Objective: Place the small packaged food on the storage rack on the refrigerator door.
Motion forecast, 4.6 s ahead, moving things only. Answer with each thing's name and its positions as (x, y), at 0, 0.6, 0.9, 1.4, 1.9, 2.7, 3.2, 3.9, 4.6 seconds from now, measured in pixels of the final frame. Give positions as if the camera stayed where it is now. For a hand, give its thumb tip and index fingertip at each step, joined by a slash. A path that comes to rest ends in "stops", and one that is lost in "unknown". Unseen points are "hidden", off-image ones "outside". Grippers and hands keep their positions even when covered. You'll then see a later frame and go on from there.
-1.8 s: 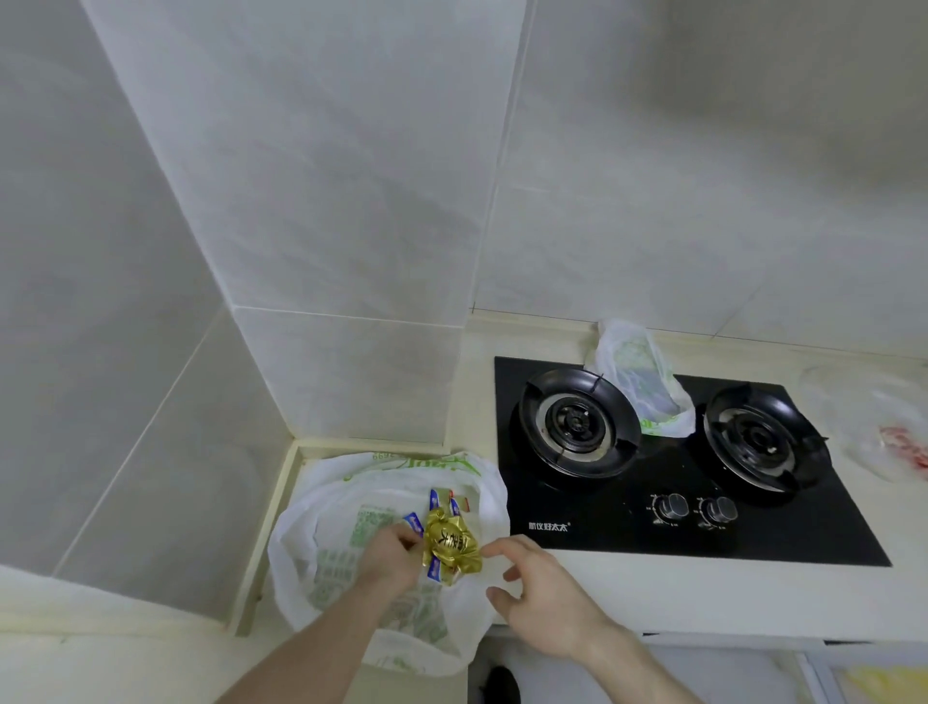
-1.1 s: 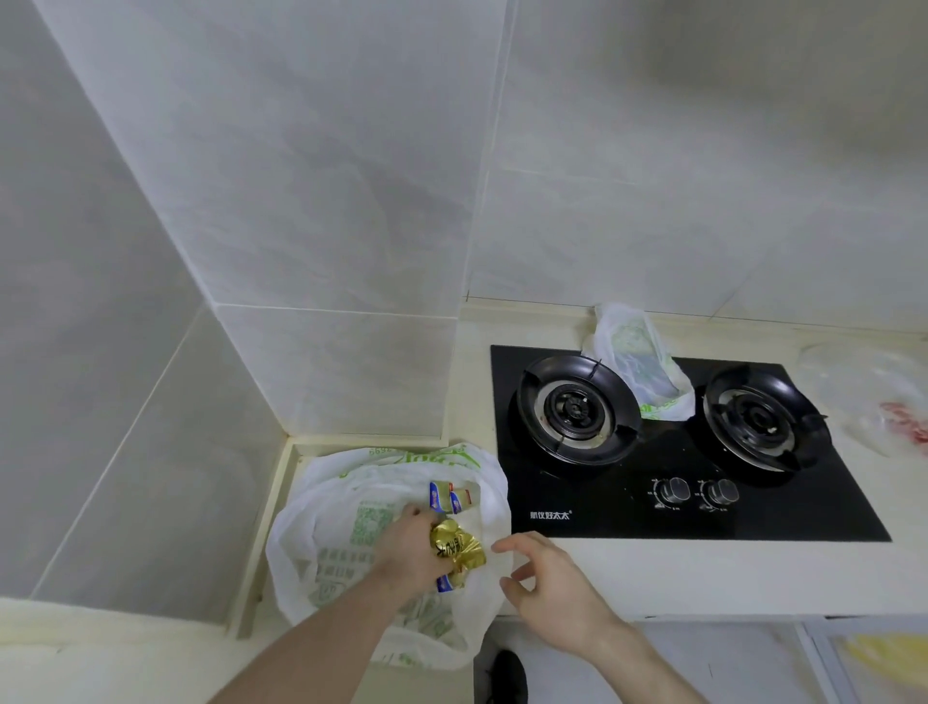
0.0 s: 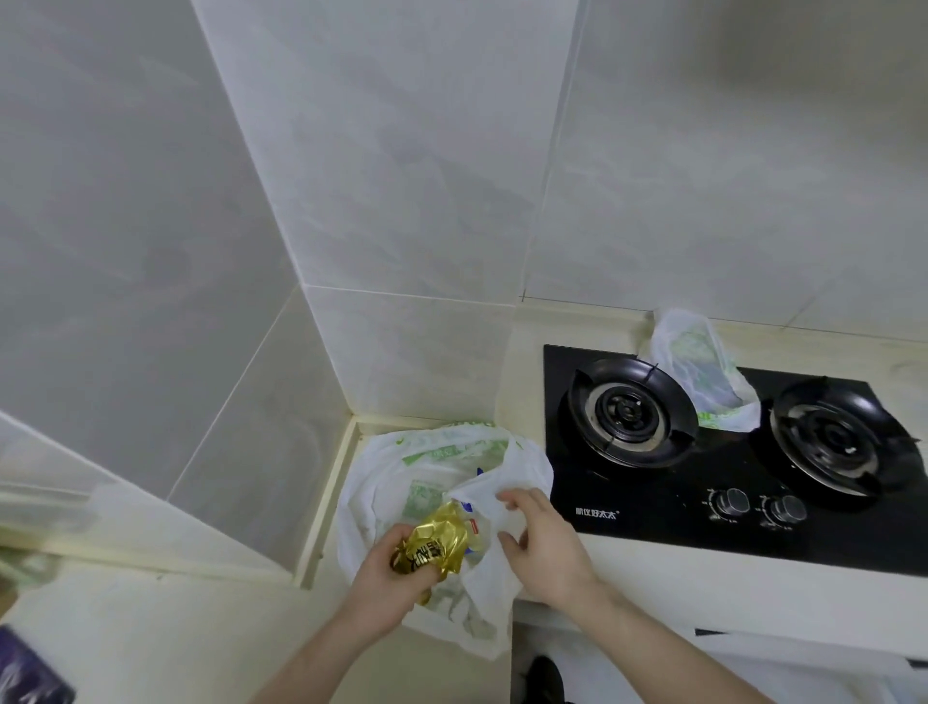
gold foil food packet: (436, 540) (400, 539) (398, 527) (379, 540) (481, 529) outside outside hidden hidden
small blue and gold butter pack: hidden (461, 538) (461, 538) (464, 531) (629, 592) outside hidden hidden hidden
left hand: (436, 577)/(433, 550) (401, 573)/(398, 545) (402, 561)/(392, 533) (382, 578)/(371, 551) (497, 568)/(481, 536) outside outside unknown
right hand: (503, 535)/(497, 495) (538, 554)/(532, 546) (462, 538)/(462, 514) (472, 545)/(473, 527) (612, 612)/(622, 571) outside unknown

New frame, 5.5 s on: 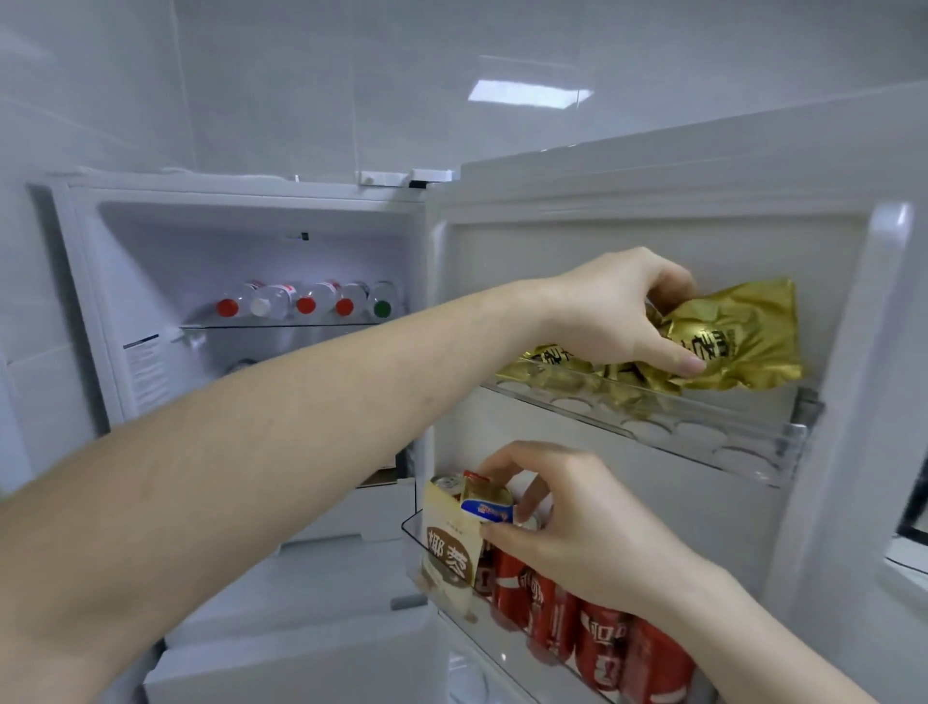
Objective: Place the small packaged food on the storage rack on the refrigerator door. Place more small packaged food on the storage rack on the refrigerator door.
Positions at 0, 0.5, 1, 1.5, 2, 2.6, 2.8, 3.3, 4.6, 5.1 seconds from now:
gold foil food packet: (728, 338) (744, 371) (744, 371) (744, 371) (744, 371) (744, 371) (744, 371) hidden hidden hidden
small blue and gold butter pack: (487, 498) (509, 531) (501, 573) (521, 595) (581, 648) outside hidden hidden hidden hidden
left hand: (696, 357)/(686, 325) (669, 329)/(659, 294) (408, 544)/(412, 524) (419, 631)/(426, 604) (449, 677)/(458, 648) (417, 683)/(424, 655) (369, 685)/(377, 651) outside unknown
right hand: (485, 524)/(475, 478) (509, 556)/(501, 509) (493, 587)/(492, 553) (519, 617)/(519, 586) (580, 653)/(570, 642) (590, 651)/(550, 636) (494, 665)/(472, 635) outside unknown

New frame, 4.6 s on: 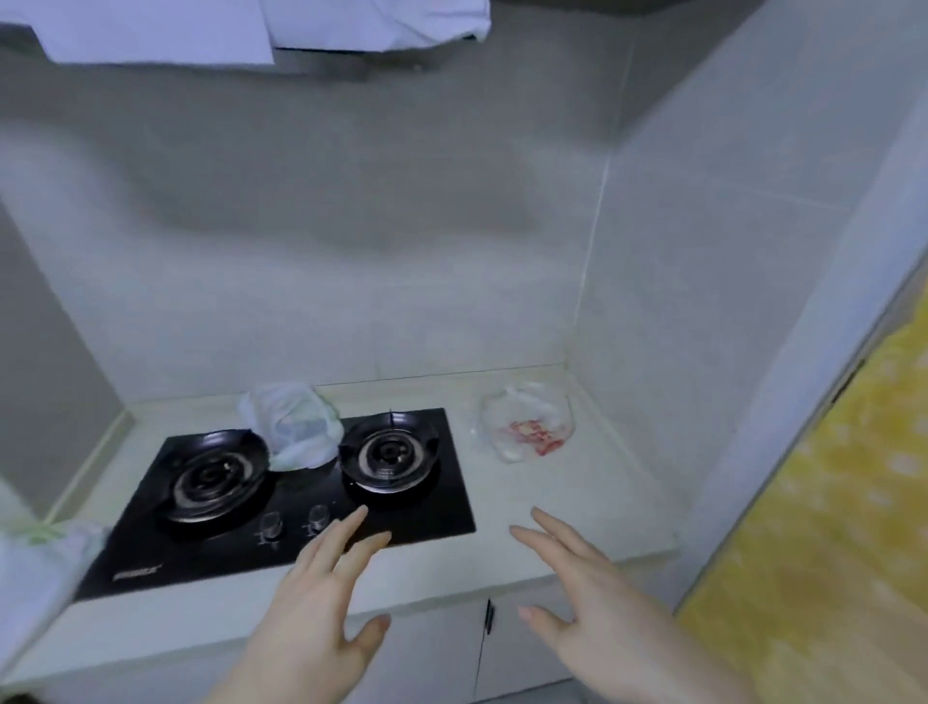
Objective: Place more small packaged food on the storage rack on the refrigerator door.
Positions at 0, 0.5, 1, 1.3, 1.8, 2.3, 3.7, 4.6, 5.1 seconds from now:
left hand: (397, 603)/(390, 515) (154, 609)/(133, 539) outside outside outside outside outside outside outside
right hand: (517, 597)/(505, 515) (284, 529)/(265, 477) (112, 535)/(74, 508) (12, 569)/outside outside outside outside outside outside

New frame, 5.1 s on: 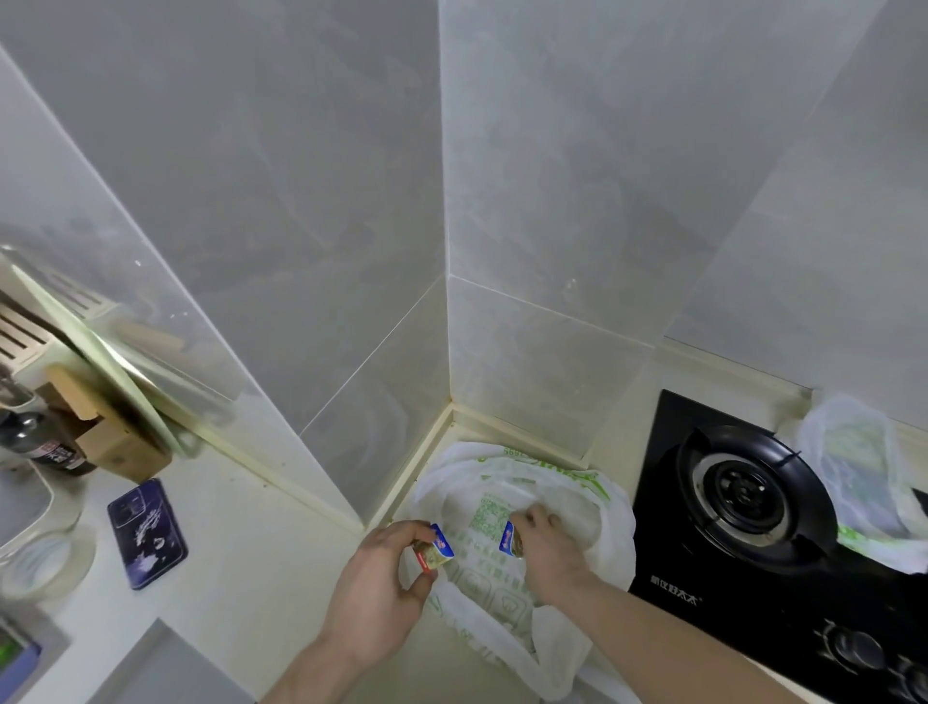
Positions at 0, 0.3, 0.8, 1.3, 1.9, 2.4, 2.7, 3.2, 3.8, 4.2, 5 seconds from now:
small blue and gold butter pack: (434, 549) (428, 561) (400, 597) (422, 630) outside outside hidden hidden hidden hidden hidden
small blue and gold butter pack: (512, 538) (490, 554) (482, 566) (535, 613) outside outside hidden hidden hidden hidden hidden
left hand: (431, 574)/(440, 544) (425, 588)/(435, 557) (391, 636)/(405, 600) (408, 686)/(423, 654) outside outside unknown
right hand: (537, 567)/(519, 517) (522, 566)/(506, 532) (500, 587)/(483, 549) (519, 634)/(522, 608) outside outside unknown

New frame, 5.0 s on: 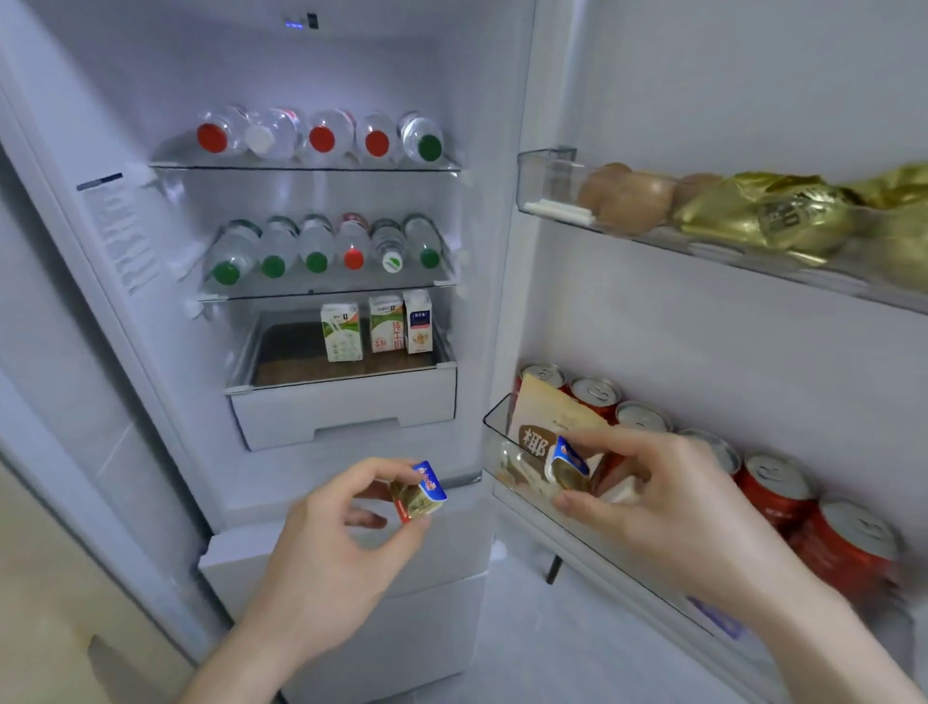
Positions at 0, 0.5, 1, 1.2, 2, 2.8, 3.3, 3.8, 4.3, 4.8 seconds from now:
small blue and gold butter pack: (418, 494) (600, 490) (621, 503) (616, 499) (610, 547) stops
small blue and gold butter pack: (567, 466) (713, 459) (725, 486) (723, 493) (699, 543) (662, 585) stops
small blue and gold butter pack: (621, 492) (787, 492) (828, 514) (827, 514) hidden hidden hidden (782, 606) (816, 675) (832, 622)
left hand: (428, 522)/(421, 478) (623, 524)/(610, 483) (666, 519)/(639, 485) (652, 507)/(638, 483) (596, 528)/(620, 494) (590, 542)/(618, 497) (588, 561)/(615, 497) (626, 594)/(647, 532) (772, 677)/(801, 643) (795, 604)/(782, 583)
right hand: (554, 504)/(553, 446) (705, 500)/(706, 452) (744, 530)/(719, 450) (745, 535)/(713, 462) (700, 548)/(709, 553) (671, 555)/(661, 531) (703, 602)/(758, 565) (700, 620)/(708, 513) outside/(720, 562) outside

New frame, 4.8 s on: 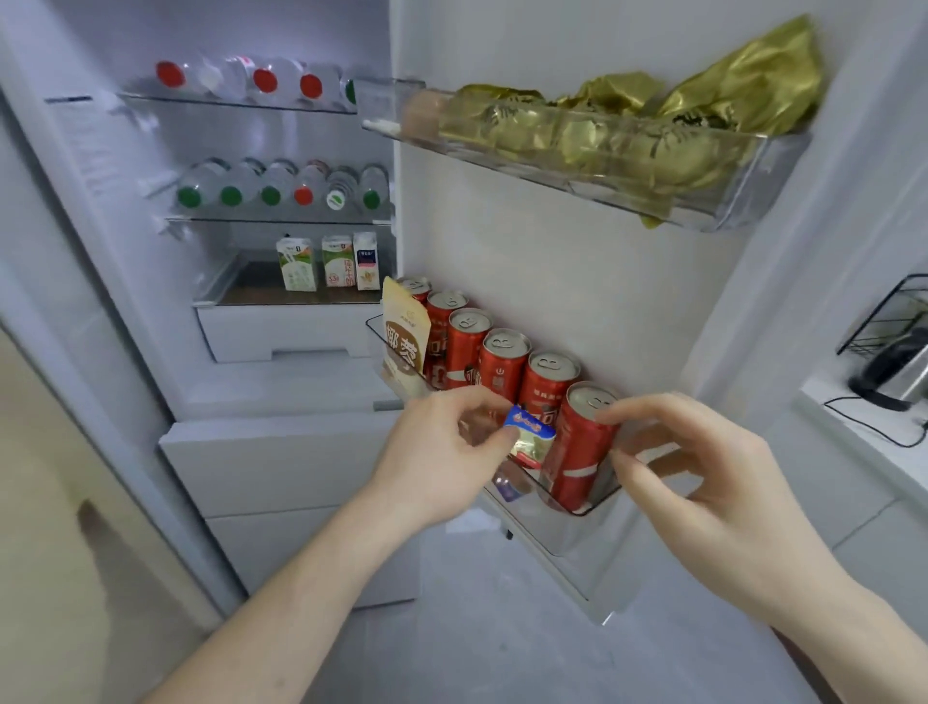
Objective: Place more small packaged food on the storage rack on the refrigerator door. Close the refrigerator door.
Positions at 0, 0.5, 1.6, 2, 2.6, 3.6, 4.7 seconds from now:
small blue and gold butter pack: (528, 435) (554, 475) (548, 533) hidden hidden hidden hidden
white refrigerator door: (594, 269) (594, 269) (583, 274) (517, 275) (277, 240) (234, 165) (299, 177)
left hand: (514, 428)/(516, 418) (528, 441)/(530, 450) (355, 507)/(400, 488) (163, 591)/(222, 566) outside (63, 386)/outside (169, 320)/(83, 241)
right hand: (621, 460)/(599, 429) (597, 514)/(566, 489) (539, 546)/(513, 501) (363, 642)/(355, 544) (224, 632)/(125, 630) (320, 316)/(320, 229) (310, 294)/(321, 208)

